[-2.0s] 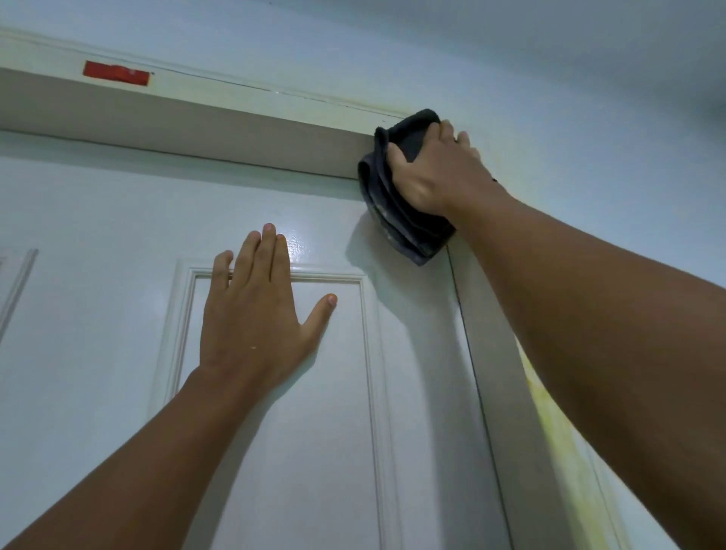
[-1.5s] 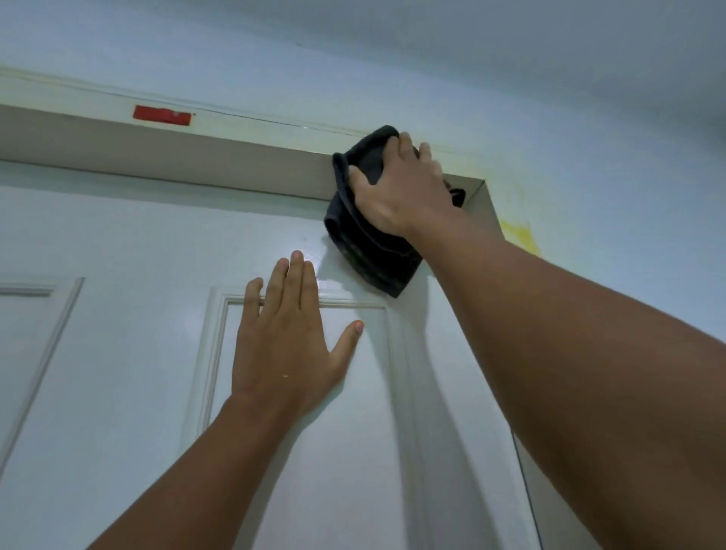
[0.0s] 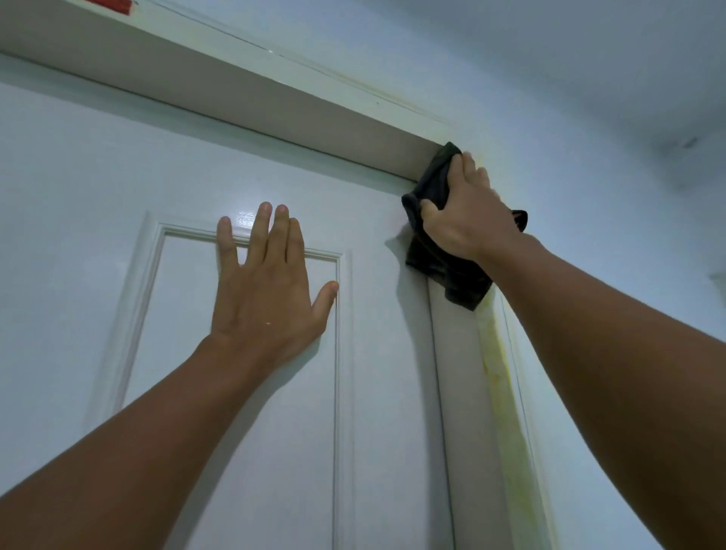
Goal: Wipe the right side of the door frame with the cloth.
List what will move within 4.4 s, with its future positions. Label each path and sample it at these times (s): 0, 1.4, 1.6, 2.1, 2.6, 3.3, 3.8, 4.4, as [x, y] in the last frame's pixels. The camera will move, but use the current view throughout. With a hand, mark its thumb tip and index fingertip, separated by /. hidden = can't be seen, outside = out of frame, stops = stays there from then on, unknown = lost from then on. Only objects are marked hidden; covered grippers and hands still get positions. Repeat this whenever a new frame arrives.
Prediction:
dark gray cloth: [451, 229] [452, 263] [452, 269] [460, 305] [459, 298] [476, 323] [487, 395] [499, 467]
left hand: [329, 276]/[287, 220] [410, 322]/[364, 264] [409, 335]/[374, 279] [409, 349]/[376, 291] [407, 356]/[375, 299] [402, 374]/[380, 313] [404, 412]/[380, 346] [405, 429]/[380, 357]
right hand: [428, 201]/[461, 156] [429, 237]/[475, 188] [433, 243]/[476, 195] [439, 279]/[482, 225] [437, 264]/[478, 220] [448, 287]/[489, 238] [455, 358]/[504, 301] [471, 425]/[522, 361]

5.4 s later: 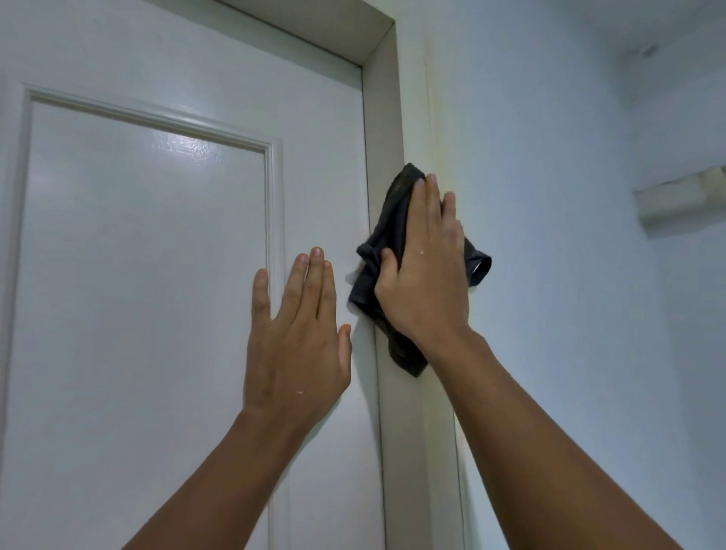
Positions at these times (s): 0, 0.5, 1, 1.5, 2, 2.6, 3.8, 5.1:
dark gray cloth: [404, 268] [408, 282] [401, 148] [396, 88] [404, 209] [409, 317] [408, 339] [337, 422]
left hand: [343, 322]/[321, 260] [336, 321]/[314, 261] [333, 251]/[302, 183] [334, 178]/[301, 110] [331, 235]/[300, 171] [332, 309]/[305, 245] [330, 311]/[305, 247] [313, 350]/[327, 319]
right hand: [393, 251]/[429, 181] [392, 260]/[435, 197] [388, 132]/[424, 68] [379, 77]/[415, 11] [393, 189]/[424, 123] [394, 300]/[437, 237] [403, 317]/[424, 253] [358, 373]/[364, 309]

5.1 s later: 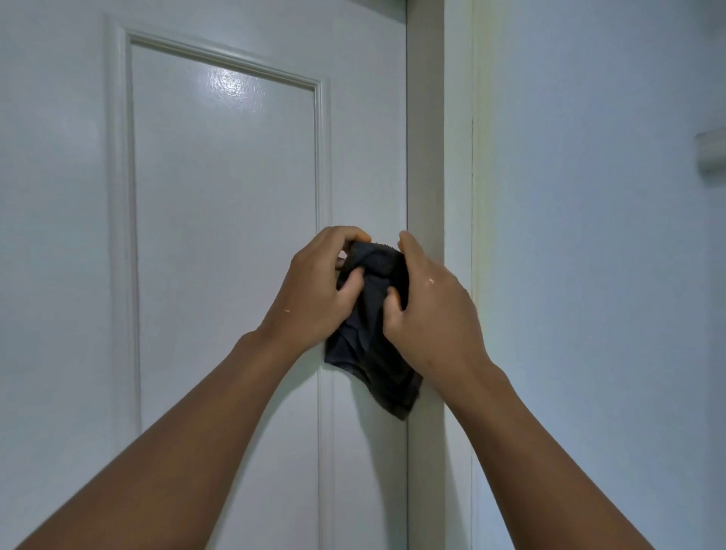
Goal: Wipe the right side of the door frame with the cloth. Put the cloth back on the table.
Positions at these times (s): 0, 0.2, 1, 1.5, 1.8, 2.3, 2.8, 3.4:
dark gray cloth: [374, 323] [342, 327] [33, 528] hidden hidden hidden hidden hidden
left hand: [356, 266]/[368, 240] [316, 268]/[330, 248] outside unknown
right hand: [393, 286]/[400, 234] [359, 292]/[377, 300] [73, 468]/[88, 462] unknown

